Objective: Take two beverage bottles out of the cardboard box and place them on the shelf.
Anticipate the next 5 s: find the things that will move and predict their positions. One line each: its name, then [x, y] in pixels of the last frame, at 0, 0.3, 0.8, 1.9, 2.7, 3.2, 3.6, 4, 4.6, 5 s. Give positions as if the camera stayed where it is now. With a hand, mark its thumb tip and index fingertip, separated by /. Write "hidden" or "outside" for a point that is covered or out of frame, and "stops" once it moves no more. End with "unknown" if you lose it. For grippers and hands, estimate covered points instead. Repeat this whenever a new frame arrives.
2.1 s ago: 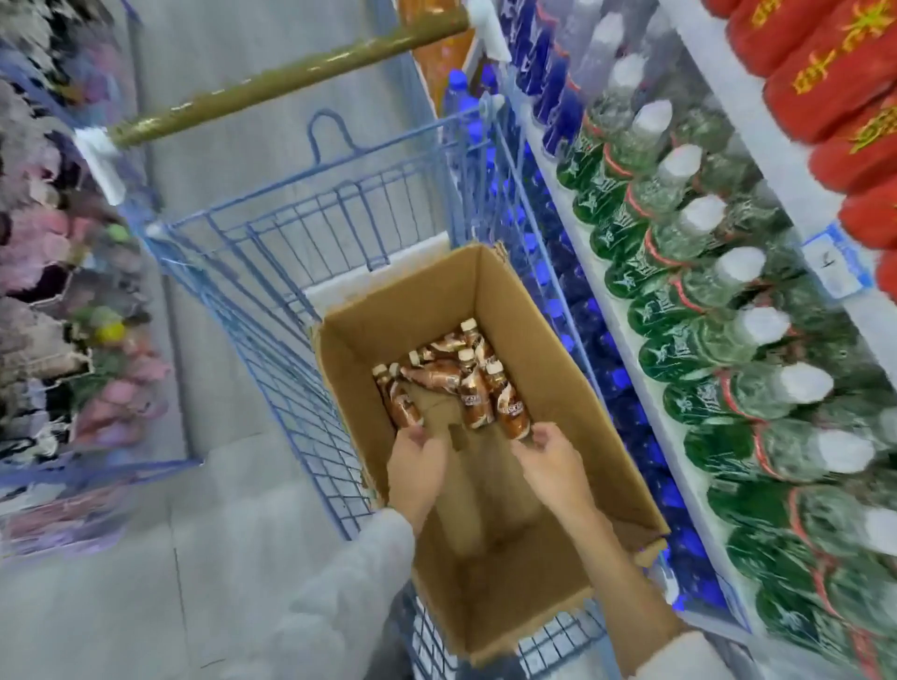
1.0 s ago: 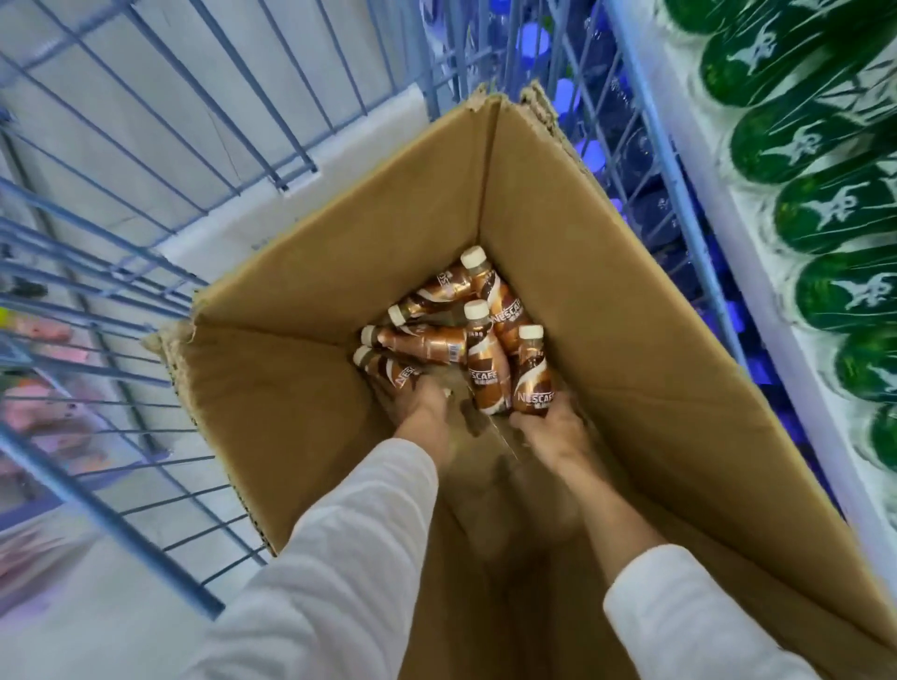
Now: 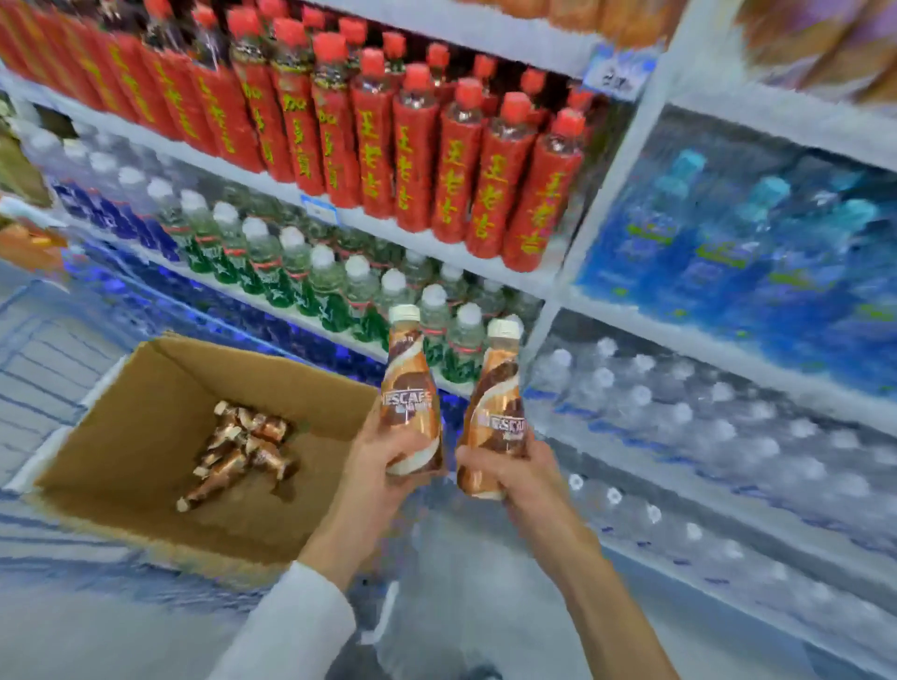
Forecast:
brown Nescafe coffee bottle: [409, 395] [750, 465] outside outside outside outside outside outside outside outside
brown Nescafe coffee bottle: [493, 414] [855, 509] outside outside outside outside outside outside outside outside
left hand: [445, 450]/[448, 422] [777, 531]/[743, 482] outside outside outside outside outside outside outside outside
right hand: [463, 469]/[477, 434] [829, 547]/[781, 493] outside outside outside outside outside outside outside outside

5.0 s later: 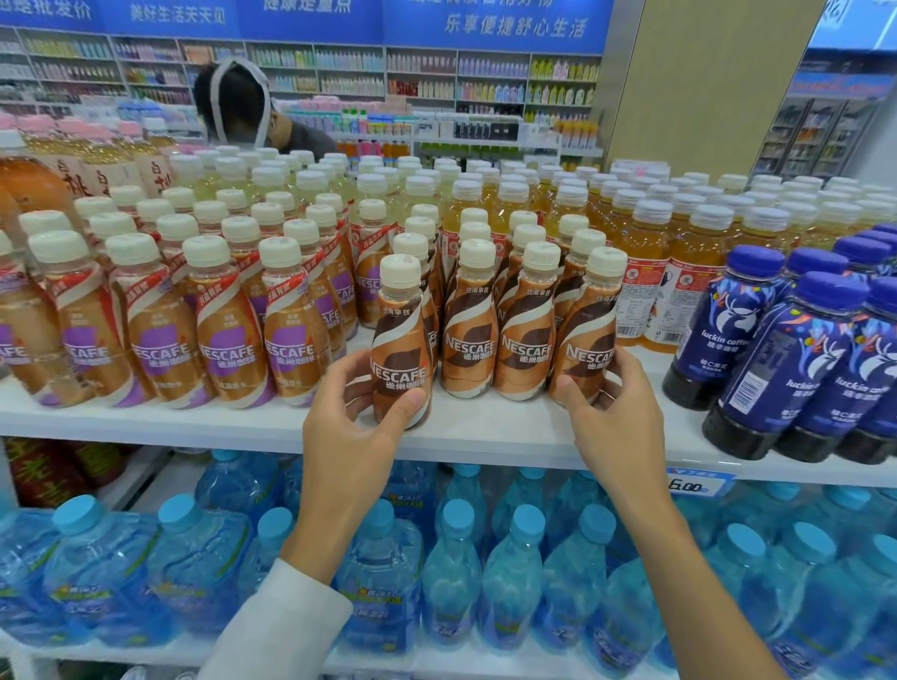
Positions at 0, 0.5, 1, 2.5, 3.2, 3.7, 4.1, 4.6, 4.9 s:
left hand: [418, 389]/[378, 350] [415, 391]/[380, 348] [415, 412]/[380, 365] unknown
right hand: [562, 374]/[602, 341] [560, 376]/[593, 343] [572, 437]/[591, 405] outside outside outside outside outside outside

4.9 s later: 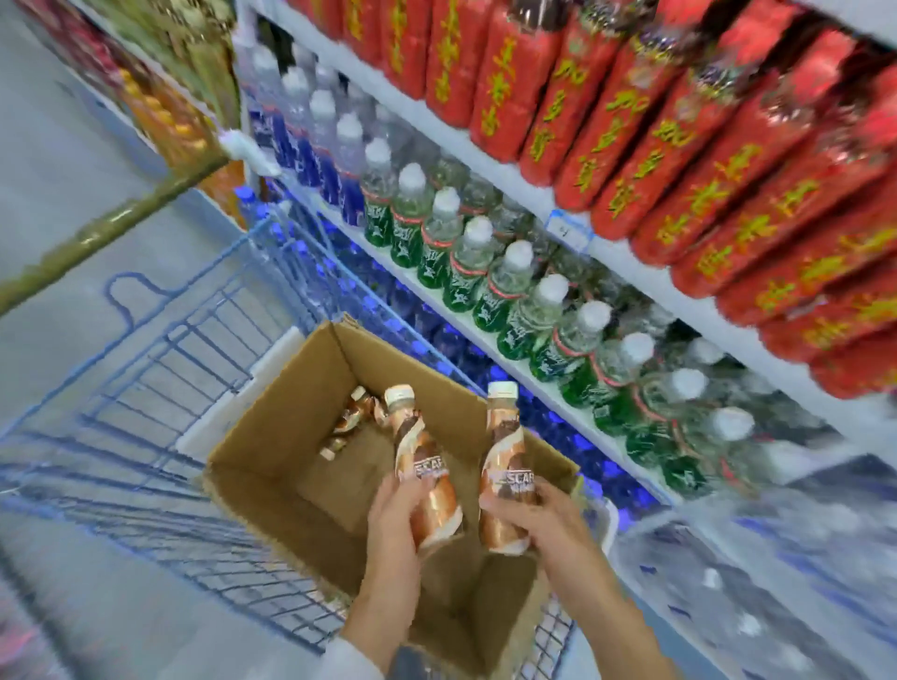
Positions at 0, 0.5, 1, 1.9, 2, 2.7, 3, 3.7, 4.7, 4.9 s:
brown Nescafe coffee bottle: [425, 472] outside hidden hidden hidden hidden hidden hidden hidden hidden
brown Nescafe coffee bottle: [506, 472] outside hidden hidden hidden hidden hidden hidden hidden hidden
left hand: [429, 481]/[434, 468] outside unknown
right hand: [479, 512]/[490, 489] outside unknown

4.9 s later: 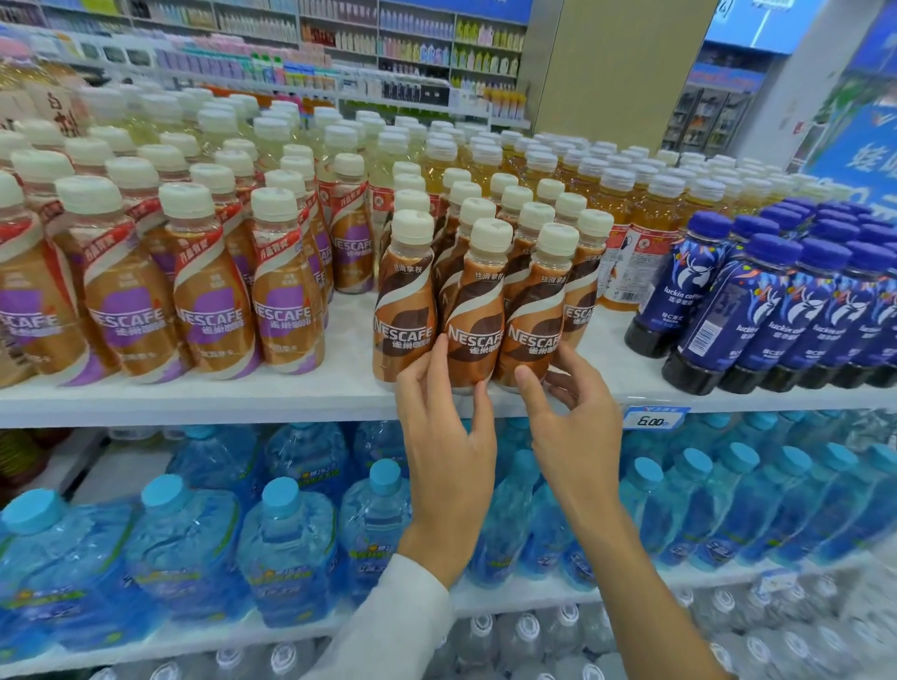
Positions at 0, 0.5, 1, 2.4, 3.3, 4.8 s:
left hand: [481, 385]/[441, 339] [383, 628]/[363, 583] unknown
right hand: [523, 368]/[549, 335] [508, 616]/[513, 561] outside outside outside unknown

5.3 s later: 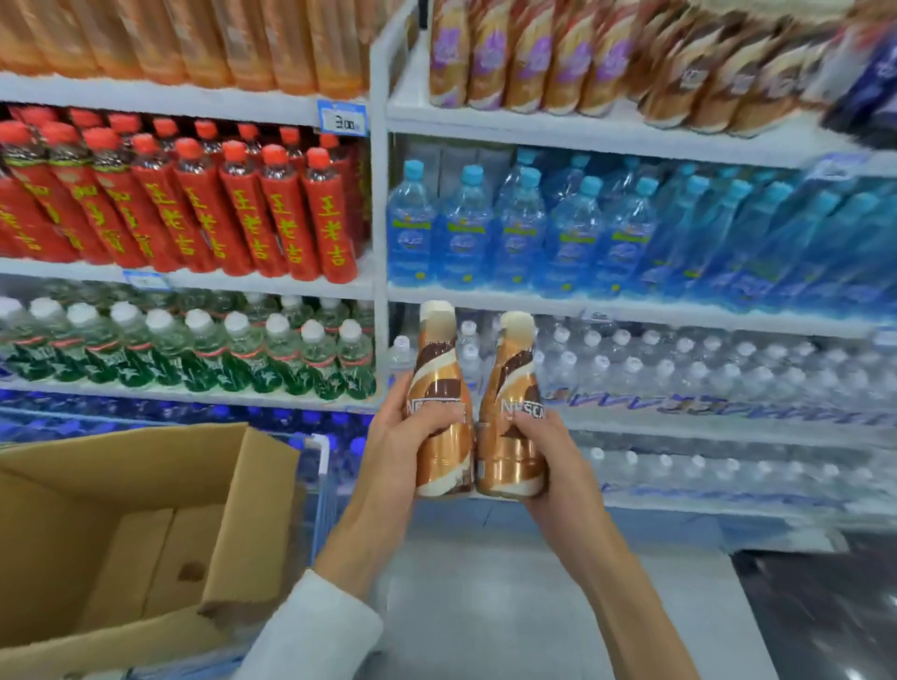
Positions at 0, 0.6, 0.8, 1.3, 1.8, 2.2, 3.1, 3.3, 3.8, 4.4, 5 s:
brown Nescafe coffee bottle: [439, 404] [654, 280] [701, 226] [790, 164] [852, 113] [851, 70] [834, 66] stops
brown Nescafe coffee bottle: [512, 409] [714, 285] [759, 230] [844, 162] outside outside outside [890, 65] [879, 66] [885, 60] [865, 62]
left hand: [461, 416]/[456, 378] [657, 303]/[650, 278] [697, 259]/[698, 232] [807, 187]/[781, 163] [866, 133]/[825, 110] [843, 102]/[845, 50] [827, 106]/[819, 71] [819, 117]/[815, 75] [811, 130]/[813, 81] [809, 134]/[811, 83] [805, 136]/[809, 84]
right hand: [511, 422]/[499, 413] [678, 309]/[684, 305] [717, 255]/[717, 256] [805, 192]/[790, 191] [868, 149]/[844, 141] [878, 105]/[871, 90] [852, 99]/[874, 70] [836, 109]/[859, 75] [819, 128]/[850, 86] [826, 115]/[841, 93] [811, 122]/[826, 92]

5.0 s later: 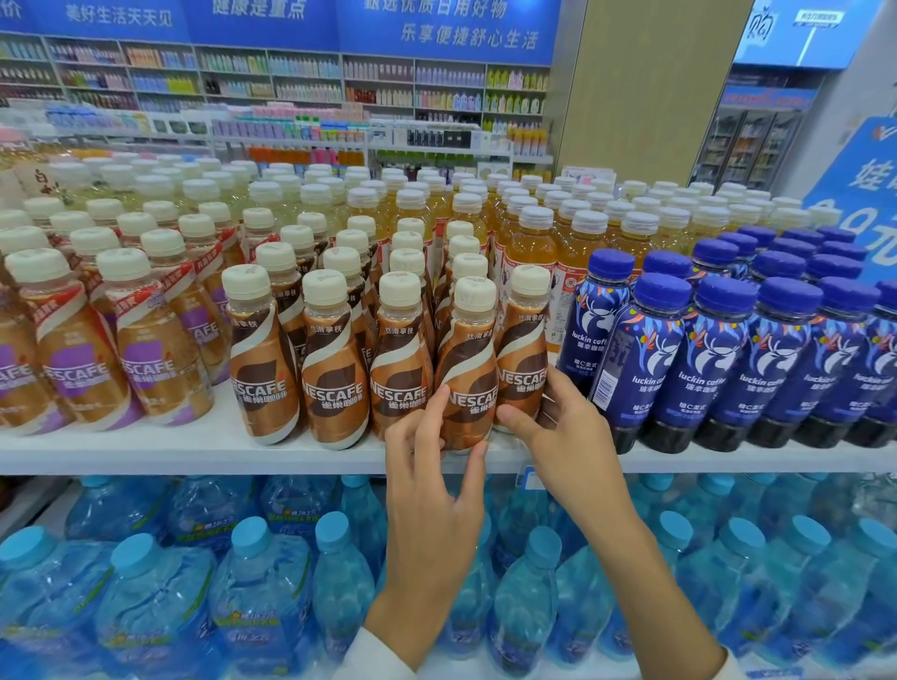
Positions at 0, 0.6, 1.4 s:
right hand: [501, 412]/[512, 369] [508, 419]/[518, 372] [506, 423]/[530, 372]

